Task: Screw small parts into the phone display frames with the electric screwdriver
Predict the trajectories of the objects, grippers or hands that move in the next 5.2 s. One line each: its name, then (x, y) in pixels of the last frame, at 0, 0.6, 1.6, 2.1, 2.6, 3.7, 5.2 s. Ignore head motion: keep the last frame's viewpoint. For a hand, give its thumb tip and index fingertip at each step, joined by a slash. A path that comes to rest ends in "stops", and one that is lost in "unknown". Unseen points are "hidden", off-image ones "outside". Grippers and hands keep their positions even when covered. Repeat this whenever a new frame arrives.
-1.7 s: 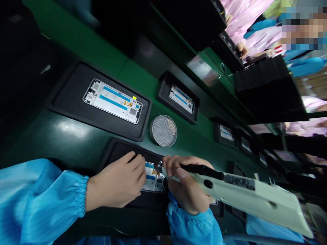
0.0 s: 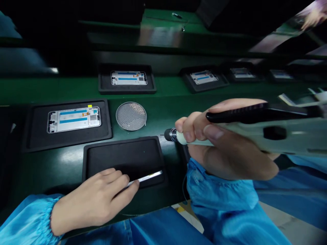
white electric screwdriver: (255, 133) (270, 130) (298, 123) (271, 109) (267, 100) (178, 97) (147, 101)
phone display frame with blue strips: (135, 181) (133, 182) (126, 165) (86, 108) (47, 74) (10, 73) (10, 73)
black foam tray: (124, 165) (124, 165) (126, 168) (83, 108) (45, 78) (17, 79) (17, 79)
phone display frame with blue strips: (129, 78) (129, 78) (129, 78) (129, 78) (129, 78) hidden (130, 170)
black foam tray: (127, 79) (127, 79) (127, 79) (127, 79) (127, 79) hidden (122, 172)
left hand: (123, 188)/(138, 181) (124, 188)/(143, 178) (115, 145)/(120, 142) (51, 91)/(46, 84) (80, 86)/(77, 79) unknown
right hand: (201, 127)/(220, 113) (204, 126)/(222, 109) (214, 120)/(232, 105) (240, 99)/(270, 85) (225, 94)/(233, 85) (143, 104)/(149, 95) (128, 107)/(130, 100)

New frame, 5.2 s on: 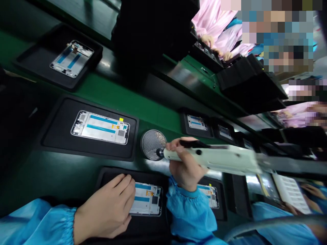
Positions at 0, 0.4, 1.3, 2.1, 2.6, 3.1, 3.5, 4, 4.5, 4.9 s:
white electric screwdriver: (212, 157) (221, 209) (206, 209) outside outside outside outside outside outside outside
phone display frame with blue strips: (139, 199) (138, 194) (136, 195) (156, 225) (152, 220) (149, 221) (146, 218) (142, 215) (138, 207) (126, 176)
black foam tray: (133, 204) (133, 204) (133, 204) (133, 204) (133, 204) (133, 204) (133, 204) (133, 204) (133, 204) (127, 190)
left hand: (134, 212)/(136, 186) (136, 210)/(137, 186) (137, 210)/(138, 185) (142, 228)/(155, 220) (144, 227)/(157, 224) (145, 227)/(161, 225) (146, 228)/(161, 224) (146, 228)/(164, 224) (141, 222)/(161, 216) (134, 170)/(137, 167)
right hand: (179, 146)/(185, 141) (174, 191)/(179, 181) (163, 188)/(168, 185) (276, 205)/(317, 208) (286, 212)/(326, 216) (282, 210)/(322, 215) (281, 210)/(322, 213) (282, 207)/(310, 206) (274, 206)/(315, 208) (284, 199)/(294, 193)

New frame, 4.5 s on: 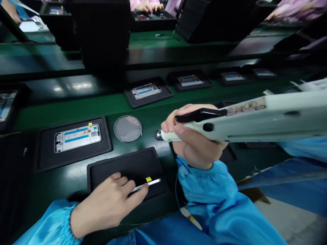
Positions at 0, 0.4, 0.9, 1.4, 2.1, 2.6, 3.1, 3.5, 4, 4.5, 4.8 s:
white electric screwdriver: (240, 122) (232, 120) (310, 118) (250, 109) (317, 104) (258, 115) (142, 117) (134, 118) (131, 119) (135, 150) (131, 153)
phone display frame with blue strips: (137, 187) (128, 169) (110, 142) (94, 123) (70, 96) stops
black foam tray: (128, 178) (128, 179) (112, 155) (94, 129) (73, 99) stops
phone display frame with blue strips: (146, 91) (146, 91) (146, 91) (146, 91) (133, 88) (130, 135) (127, 183) (128, 182) (129, 182) (128, 177) (128, 177)
black foam tray: (148, 93) (148, 93) (148, 93) (148, 93) (134, 93) (132, 138) (129, 187) stops
left hand: (127, 194)/(146, 184) (118, 160)/(123, 157) (96, 142)/(94, 138) unknown
right hand: (174, 128)/(182, 114) (183, 119)/(188, 110) (232, 109)/(236, 99) (205, 103)/(208, 96) (237, 100)/(241, 94) (196, 112)/(208, 105) (124, 122)/(128, 116) (118, 124)/(122, 119) (117, 124)/(120, 120) (124, 153)/(120, 144) (120, 158)/(116, 150)

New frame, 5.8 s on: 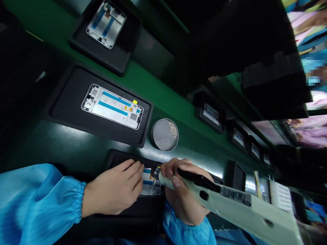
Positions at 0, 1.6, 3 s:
white electric screwdriver: (227, 203) (198, 192) (192, 183)
right hand: (173, 177)/(183, 169) (205, 191)/(180, 176) (174, 177)/(178, 172)

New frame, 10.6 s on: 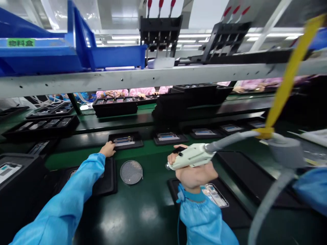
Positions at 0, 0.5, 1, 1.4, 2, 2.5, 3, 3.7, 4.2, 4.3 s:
white electric screwdriver: (192, 156) (185, 150) (150, 157) (137, 161) (135, 162) (132, 180) (128, 185) stops
phone display frame with blue strips: (124, 141) (116, 157) (125, 236) (132, 229) (133, 225) stops
black foam tray: (126, 142) (119, 156) (128, 234) (126, 232) stops
left hand: (122, 145)/(121, 140) (100, 181)/(100, 178) outside outside/(134, 224) (135, 242)/(134, 220) (134, 237)/(133, 214) stops
right hand: (208, 158)/(180, 145) (167, 149)/(172, 148) (138, 160)/(140, 155) (128, 165)/(129, 161) (127, 166)/(128, 163) (130, 182)/(129, 174) (124, 191)/(123, 183) (124, 191)/(122, 185) (122, 191)/(122, 188) (123, 193)/(122, 189)

